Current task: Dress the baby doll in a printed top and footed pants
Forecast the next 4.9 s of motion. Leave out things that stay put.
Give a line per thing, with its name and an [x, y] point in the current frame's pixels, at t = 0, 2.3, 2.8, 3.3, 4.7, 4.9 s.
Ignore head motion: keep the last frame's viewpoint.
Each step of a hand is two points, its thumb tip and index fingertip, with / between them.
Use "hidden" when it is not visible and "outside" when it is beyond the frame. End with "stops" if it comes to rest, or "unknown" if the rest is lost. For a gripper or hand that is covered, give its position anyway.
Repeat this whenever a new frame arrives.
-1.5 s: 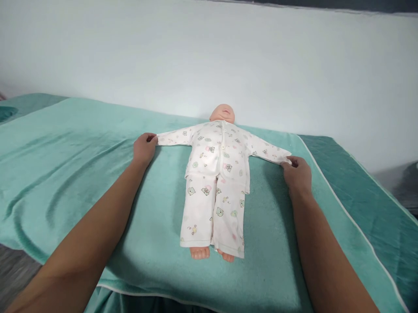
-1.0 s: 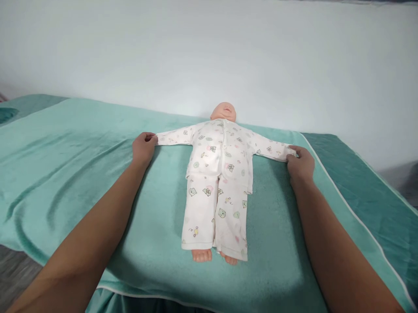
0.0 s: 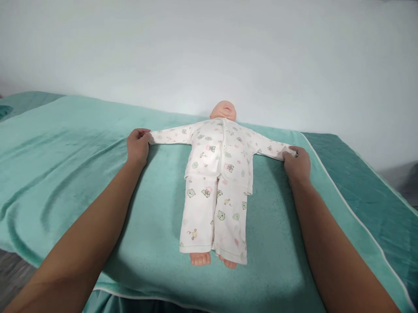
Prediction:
white baby top with pastel print: [221, 147] [242, 169] [242, 169] [242, 169] [222, 135] [224, 135]
bundle of white clothes with teal print: hidden [150, 256] [305, 203] [319, 197] stops

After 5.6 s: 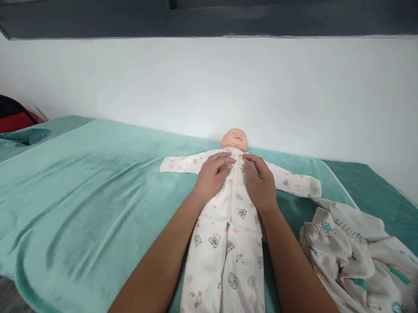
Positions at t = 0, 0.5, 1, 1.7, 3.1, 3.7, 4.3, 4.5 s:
left hand: [229, 165]/[237, 162] [227, 166]/[239, 163] [227, 168]/[241, 167] [225, 168]/[239, 168] [235, 183]/[234, 187] [232, 183]/[233, 187] [233, 186]/[230, 188] [232, 181]/[235, 187]
right hand: [246, 165]/[242, 157] [243, 178]/[237, 170] [241, 178]/[239, 163] [241, 178]/[241, 173] [243, 175]/[241, 184] [238, 178]/[235, 191] [236, 184]/[234, 192] [236, 184]/[235, 191]

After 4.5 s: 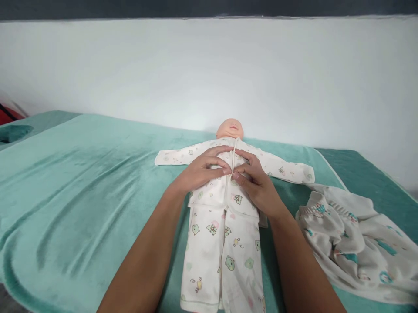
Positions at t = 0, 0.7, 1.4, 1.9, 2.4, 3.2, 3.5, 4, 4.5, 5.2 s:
baby doll with white cloth body: [228, 183] [228, 183] [228, 183] [228, 183] [228, 183] [228, 183] [228, 183] [228, 183] [236, 174] [231, 176]
white baby top with pastel print: [231, 170] [258, 165] [209, 156] [190, 163] [185, 176] [191, 170] [189, 172] [188, 176] [197, 178] [194, 175]
left hand: [229, 168]/[233, 173] [234, 169]/[226, 171] [210, 151]/[208, 155] [166, 161]/[172, 153] [205, 153]/[212, 145] [187, 148]/[193, 147] [186, 149]/[192, 146] [188, 150]/[193, 147] [186, 154]/[191, 147] [181, 152]/[181, 152]

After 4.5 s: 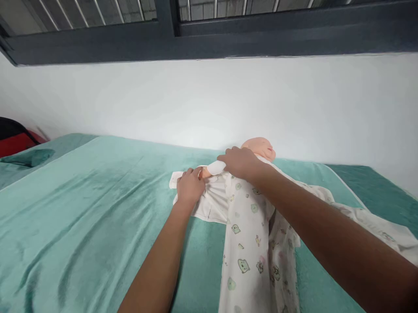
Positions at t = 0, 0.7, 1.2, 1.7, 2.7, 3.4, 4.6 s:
baby doll with white cloth body: [253, 200] [250, 203] [256, 202] [246, 194] [232, 200] [240, 204] [240, 204]
white baby top with pastel print: [210, 200] [206, 197] [286, 194] [289, 206] [275, 204] [281, 210] [281, 210]
white baby pants with pastel print: [256, 245] [256, 245] [256, 245] [256, 245] [256, 245] [256, 245] [249, 279]
left hand: [199, 177]/[203, 169] [193, 174]/[194, 173] [229, 184]/[242, 171] [280, 188]/[279, 189] [251, 167]/[257, 161] [269, 174]/[266, 172] [235, 178]/[224, 192]
right hand: [229, 166]/[225, 166] [237, 161]/[232, 166] [294, 184]/[289, 173] [288, 180]/[283, 180] [298, 181]/[295, 174] [304, 178]/[299, 174] [254, 183]/[269, 198]

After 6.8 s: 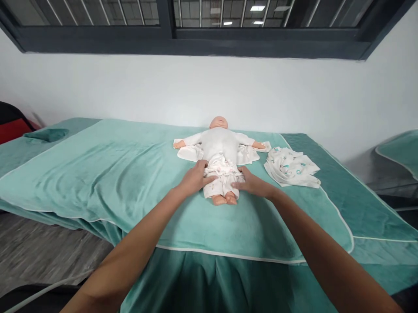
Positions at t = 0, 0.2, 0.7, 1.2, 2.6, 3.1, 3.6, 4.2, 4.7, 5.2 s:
baby doll with white cloth body: [219, 148] [219, 148] [219, 148] [219, 148] [219, 148] [219, 148] [219, 148] [219, 148] [220, 138] [170, 126]
white baby pants with pastel print: [221, 177] [221, 181] [222, 186] [221, 212] [228, 161] [203, 162] [184, 181] [189, 164] stops
left hand: [214, 176]/[209, 165] [219, 210]/[215, 168] [218, 196]/[215, 180] [202, 225]/[216, 210] [228, 109]/[199, 91] [189, 44]/[198, 73] unknown
right hand: [231, 183]/[233, 172] [232, 212]/[231, 173] [229, 196]/[239, 190] [245, 217]/[249, 205] [270, 55]/[274, 84] [201, 48]/[202, 76] [186, 142]/[191, 149] [224, 121]/[231, 122] [218, 119]/[222, 125] [177, 109]/[184, 114]

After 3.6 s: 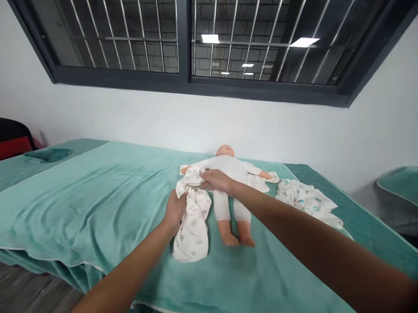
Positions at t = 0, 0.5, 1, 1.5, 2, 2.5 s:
baby doll with white cloth body: [229, 178] [229, 178] [229, 168] [181, 156] [167, 159] [166, 160]
white baby top with pastel print: [257, 183] [257, 183] [257, 183] [257, 183] [257, 183] [231, 180]
white baby pants with pastel print: [193, 216] [197, 194] [197, 194] [197, 194] [197, 194] [195, 205]
right hand: [198, 172]/[202, 179] [231, 151]/[236, 151] [225, 148]/[228, 154] [186, 137]/[192, 142] [174, 142]/[178, 143] [214, 161]/[220, 165]

